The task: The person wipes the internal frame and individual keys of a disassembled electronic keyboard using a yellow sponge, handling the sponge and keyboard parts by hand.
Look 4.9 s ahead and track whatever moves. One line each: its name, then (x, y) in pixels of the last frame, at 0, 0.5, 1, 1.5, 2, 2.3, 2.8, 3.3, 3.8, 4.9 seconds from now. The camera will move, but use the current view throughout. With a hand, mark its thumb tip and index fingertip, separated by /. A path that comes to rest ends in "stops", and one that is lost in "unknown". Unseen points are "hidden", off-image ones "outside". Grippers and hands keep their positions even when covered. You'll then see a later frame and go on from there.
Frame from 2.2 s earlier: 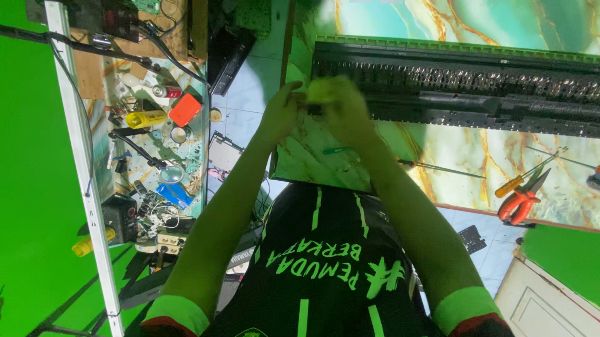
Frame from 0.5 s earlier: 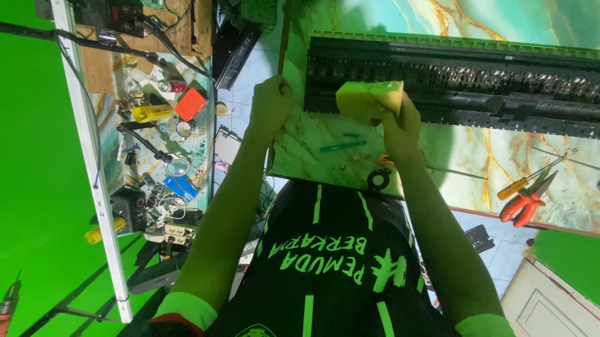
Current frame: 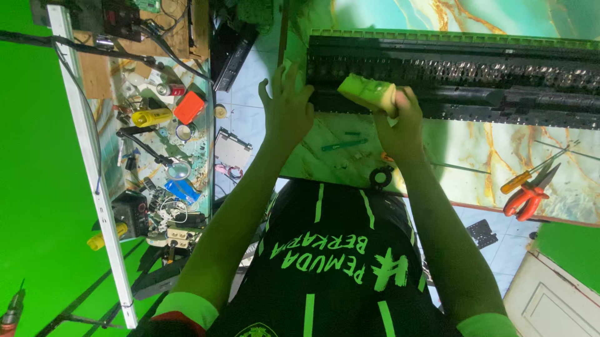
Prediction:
yellow sponge: (368, 94) (386, 108) (408, 123) (460, 143) (534, 133) (568, 90) (556, 65) (560, 67) (575, 72) (590, 58)
left hand: (309, 104)/(310, 89) (333, 113)/(336, 90) (367, 127)/(375, 102) (454, 152)/(461, 123) (517, 141)/(536, 111) (527, 105)/(547, 53) (548, 88)/(536, 44) (545, 91)/(532, 40) (538, 94)/(527, 38) (540, 87)/(523, 45)
right hand: (378, 107)/(383, 98) (399, 118)/(410, 101) (416, 132)/(428, 115) (458, 163)/(479, 131) (545, 147)/(549, 115) (582, 112)/(593, 80) (571, 77)/(565, 61) (585, 83)/(577, 60) (585, 85)/(582, 65) outside

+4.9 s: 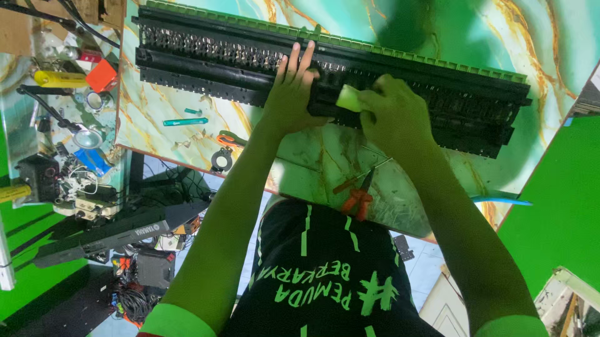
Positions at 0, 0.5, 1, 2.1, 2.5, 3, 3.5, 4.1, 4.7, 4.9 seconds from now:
yellow sponge: (352, 99) (362, 107) (343, 107) (383, 116) (368, 111) (370, 114) (354, 112) (375, 114) (402, 128) (420, 130)
left hand: (333, 119)/(313, 78) (335, 118)/(315, 77) (330, 119)/(318, 76) (333, 119)/(314, 79) (332, 117)/(344, 81) (343, 115)/(345, 89) (329, 102)/(344, 87) (337, 111)/(347, 87) (350, 117)/(352, 86) (383, 105)/(411, 88)
right hand: (368, 117)/(364, 103) (370, 112)/(370, 107) (358, 117)/(348, 105) (391, 117)/(385, 112) (390, 119)/(382, 112) (395, 123)/(388, 112) (375, 126)/(366, 110) (398, 131)/(393, 115) (423, 134)/(421, 120) (440, 136)/(437, 121)

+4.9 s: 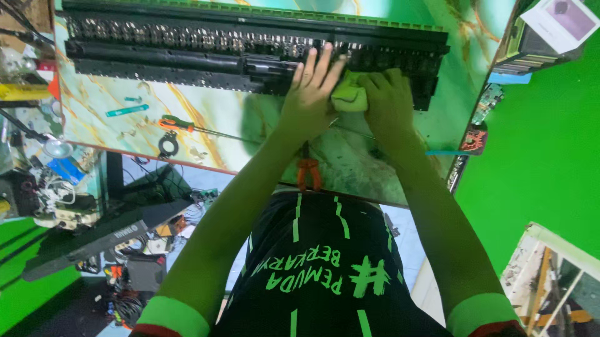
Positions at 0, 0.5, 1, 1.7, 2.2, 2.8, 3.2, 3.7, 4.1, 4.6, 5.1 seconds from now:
yellow sponge: (352, 93) (384, 84) (379, 89) (360, 95) (360, 99) (353, 102) (426, 72) (445, 66) (419, 89) (406, 86) (402, 97)
left hand: (317, 73)/(335, 51) (342, 89)/(349, 55) (338, 94)/(329, 43) (341, 97)/(332, 43) (337, 87)/(334, 51) stops
right hand: (372, 97)/(365, 81) (400, 94)/(406, 81) (400, 89)/(393, 76) (376, 93)/(368, 74) (376, 106)/(378, 86) (376, 106)/(371, 85) (415, 92)/(423, 78) (435, 89)/(443, 73) (427, 101)/(433, 76) (407, 98)/(413, 82) (403, 117)/(412, 90)

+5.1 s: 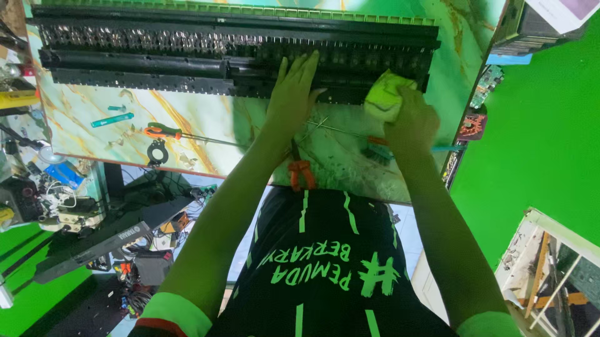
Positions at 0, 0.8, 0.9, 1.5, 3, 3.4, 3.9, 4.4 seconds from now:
yellow sponge: (388, 96) (389, 96) (391, 95) (392, 95) (411, 83) (415, 88) (409, 69) (410, 54)
left hand: (323, 89)/(314, 52) (323, 90)/(315, 52) (323, 89)/(315, 52) (322, 88)/(315, 51) (394, 87)/(409, 73) (406, 95)/(416, 73) (395, 74)/(406, 58) (398, 69)/(405, 28)
right hand: (390, 118)/(399, 90) (395, 115)/(399, 87) (397, 111)/(405, 83) (398, 111)/(406, 85) (452, 75)/(476, 55) (414, 102)/(439, 63) (417, 96)/(435, 60) (420, 96)/(440, 56)

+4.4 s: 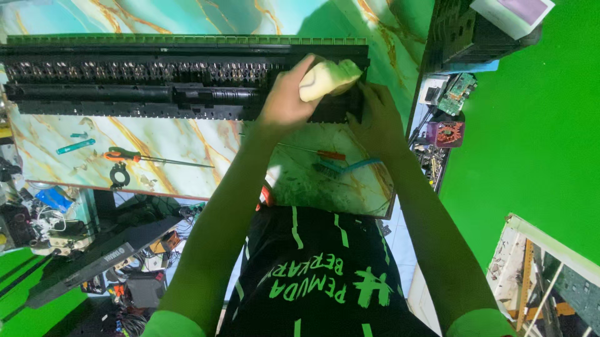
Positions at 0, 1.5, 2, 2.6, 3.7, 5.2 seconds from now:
yellow sponge: (329, 80) (314, 123) (190, 80) (172, 64) (223, 75) (229, 83)
left hand: (321, 94)/(321, 56) (255, 152)/(246, 123) (196, 113)/(140, 52) (186, 98)/(123, 35) (186, 95)/(123, 31) (199, 95)/(168, 46)
right hand: (351, 117)/(362, 80) (325, 145)/(331, 126) (211, 95)/(193, 69) (194, 76)/(181, 58) (245, 81)/(229, 69) (258, 92)/(240, 75)

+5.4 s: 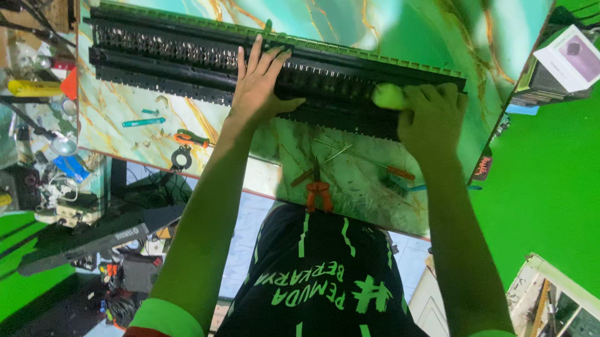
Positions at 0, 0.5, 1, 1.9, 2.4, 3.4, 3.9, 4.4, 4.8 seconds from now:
yellow sponge: (390, 96) (361, 105) (362, 138) (439, 132) (407, 97) (410, 91) (405, 84) (389, 84) (446, 81)
left hand: (301, 101)/(287, 53) (302, 102)/(287, 50) (303, 99)/(284, 47) (375, 81)/(377, 55) (374, 69)/(377, 63) (378, 68)/(380, 62) (375, 69)/(378, 62) stops
right hand: (397, 112)/(392, 96) (384, 116)/(381, 103) (390, 139)/(385, 127) (452, 146)/(452, 127) (430, 105)/(421, 96) (416, 99)/(425, 84) (406, 84)/(421, 79) (401, 92)/(409, 83) (450, 90)/(456, 85)

